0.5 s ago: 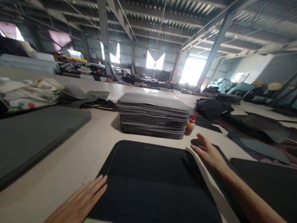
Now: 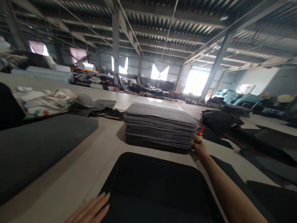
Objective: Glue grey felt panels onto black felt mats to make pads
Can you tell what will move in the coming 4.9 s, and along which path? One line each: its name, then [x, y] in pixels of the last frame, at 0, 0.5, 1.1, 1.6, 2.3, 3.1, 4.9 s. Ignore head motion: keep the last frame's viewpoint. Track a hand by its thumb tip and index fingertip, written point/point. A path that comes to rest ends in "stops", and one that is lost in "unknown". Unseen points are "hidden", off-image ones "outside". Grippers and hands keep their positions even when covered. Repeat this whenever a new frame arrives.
glue bottle with red nozzle: [200, 147] [201, 153] [145, 214] [130, 219] [135, 212] outside outside

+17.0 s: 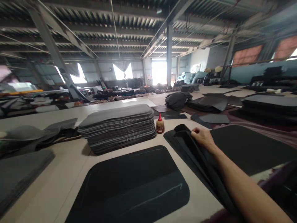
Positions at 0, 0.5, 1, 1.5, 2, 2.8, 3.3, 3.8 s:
dark grey fabric strip: [207, 164] [207, 171] [212, 172] [208, 171] [205, 167] [207, 165] [202, 159] [200, 164]
right hand: [192, 134]/[192, 136] [198, 145]/[196, 147] [203, 140]/[201, 142] [207, 139]/[206, 143] [210, 139]/[209, 142] [210, 139]/[209, 143] [208, 139]/[207, 142] [197, 148]/[195, 150]

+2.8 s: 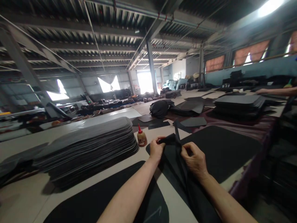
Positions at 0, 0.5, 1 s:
dark grey fabric strip: [186, 177] [181, 171] [176, 178]
left hand: [167, 139]/[165, 137] [165, 153]/[168, 147] unknown
right hand: [184, 148]/[184, 152] [183, 148]/[183, 152] [173, 160]/[171, 163]

